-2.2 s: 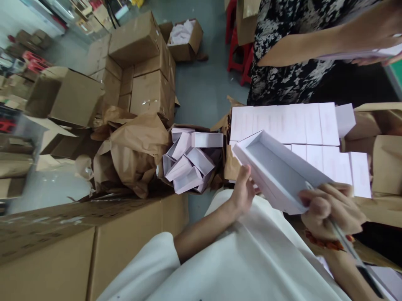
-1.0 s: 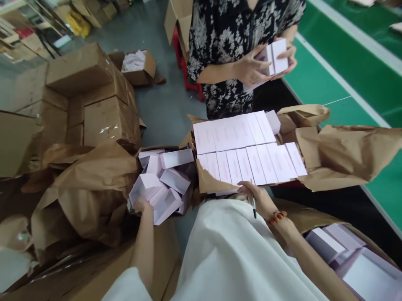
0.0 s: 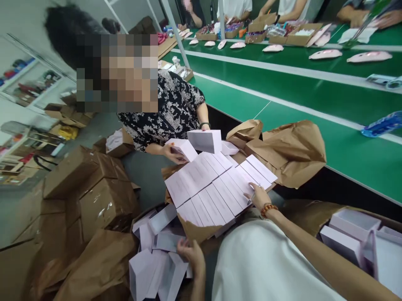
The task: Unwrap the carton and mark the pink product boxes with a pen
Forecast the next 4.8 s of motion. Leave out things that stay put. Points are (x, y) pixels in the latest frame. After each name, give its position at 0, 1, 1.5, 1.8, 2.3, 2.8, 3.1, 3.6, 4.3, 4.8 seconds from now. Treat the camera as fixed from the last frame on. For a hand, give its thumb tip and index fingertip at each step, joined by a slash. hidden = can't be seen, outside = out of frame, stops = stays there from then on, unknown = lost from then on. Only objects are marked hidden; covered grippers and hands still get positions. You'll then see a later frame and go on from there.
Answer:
pen with black cap: hidden hidden hidden hidden (241, 207) (276, 198) (282, 194) (287, 193) (314, 187) (305, 185)
pink product box with lid: (183, 150) (183, 150) (183, 150) (209, 183) (213, 188) (218, 187) (218, 185) (220, 183) (233, 188) (253, 205)
left hand: (190, 239)/(180, 238) (253, 210)/(248, 202) (226, 210)/(227, 215) (209, 203)/(203, 204) (212, 197)/(204, 197) (225, 205)/(207, 195) (229, 205)/(206, 192) (233, 205)/(206, 190) (236, 208)/(213, 191) (233, 204)/(238, 199)

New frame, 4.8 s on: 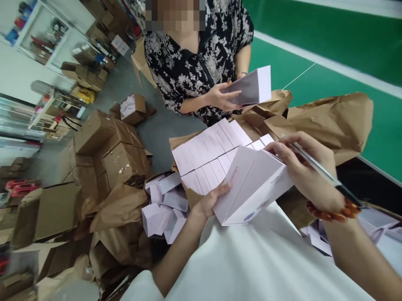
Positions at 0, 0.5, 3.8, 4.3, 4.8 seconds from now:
pen with black cap: (323, 174) (283, 220) (293, 183) (313, 171) outside
pink product box with lid: (251, 186) (224, 173) hidden hidden outside
pink product box with lid: (250, 88) (250, 88) (226, 157) (315, 147) outside
right hand: (271, 144)/(273, 153) (256, 176)/(256, 196) (286, 177)/(282, 178) (300, 163)/(300, 144) outside

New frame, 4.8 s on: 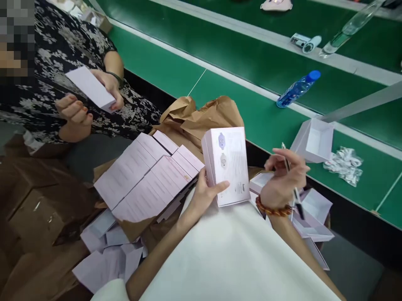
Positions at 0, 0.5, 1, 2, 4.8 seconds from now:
pen with black cap: (293, 182) (296, 201) (292, 199) (361, 173) hidden
pink product box with lid: (226, 166) (256, 200) (246, 196) (259, 197) hidden
left hand: (228, 182)/(214, 168) (242, 202)/(225, 177) (244, 203)/(225, 177) (248, 213)/(226, 175) (203, 168)/(205, 167)
right hand: (295, 164)/(266, 154) (247, 173)/(262, 192) (245, 172)/(261, 192) (319, 143)/(292, 152) unknown

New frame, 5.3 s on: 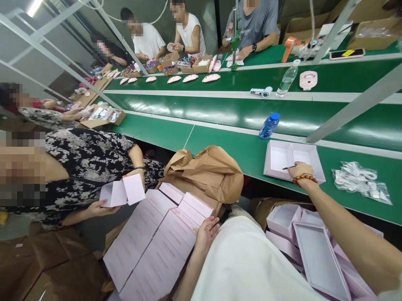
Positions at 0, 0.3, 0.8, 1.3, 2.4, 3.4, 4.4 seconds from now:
pen with black cap: hidden hidden (235, 207) (217, 222) (236, 220) (269, 235) (325, 218)
pink product box with lid: (123, 191) (123, 191) (123, 191) (123, 191) (146, 249) (214, 260) (226, 248)
left hand: (210, 221)/(212, 218) (211, 223)/(213, 221) (190, 238)/(188, 238) (183, 237)/(181, 237) (176, 241)/(165, 236) (239, 251)/(216, 227) (238, 249)/(208, 217)

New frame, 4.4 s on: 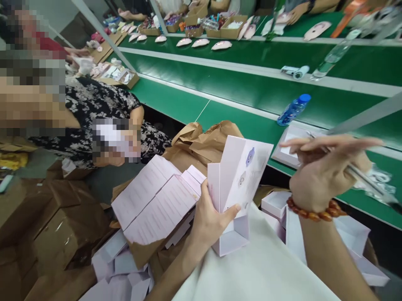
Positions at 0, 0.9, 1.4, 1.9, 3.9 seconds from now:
pen with black cap: (349, 169) (262, 238) (280, 197) (298, 189) hidden
pink product box with lid: (237, 188) (228, 178) (266, 195) (299, 165) hidden
left hand: (239, 205)/(213, 180) (219, 202)/(204, 178) (228, 190)/(225, 175) (268, 199)/(245, 165) (195, 199)/(192, 193)
right hand: (331, 146)/(288, 151) (235, 205)/(242, 214) (258, 184)/(263, 185) (277, 177)/(279, 177) unknown

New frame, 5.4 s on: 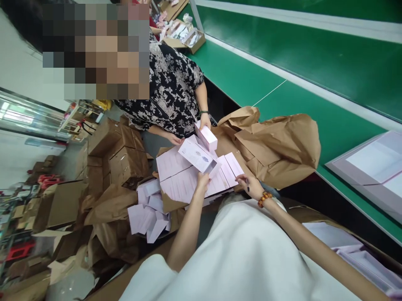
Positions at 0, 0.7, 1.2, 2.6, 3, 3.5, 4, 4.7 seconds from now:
pen with black cap: (247, 188) (295, 207) (378, 252) (382, 264) outside outside (350, 253) (347, 219)
pink product box with lid: (199, 156) (264, 172) (291, 180) (297, 188) (313, 197) (365, 230) (369, 195) outside
left hand: (209, 167)/(208, 169) (250, 184)/(235, 176) (284, 198)/(254, 177) (291, 209)/(260, 181) (294, 215)/(266, 181) (276, 239)/(262, 174) (289, 210)/(254, 165) (292, 217)/(273, 170)
right hand: (236, 180)/(235, 180) (280, 182)/(269, 173) (323, 190)/(331, 214) (330, 200)/(342, 230) outside outside (332, 209)/(338, 218) (325, 199)/(316, 199)

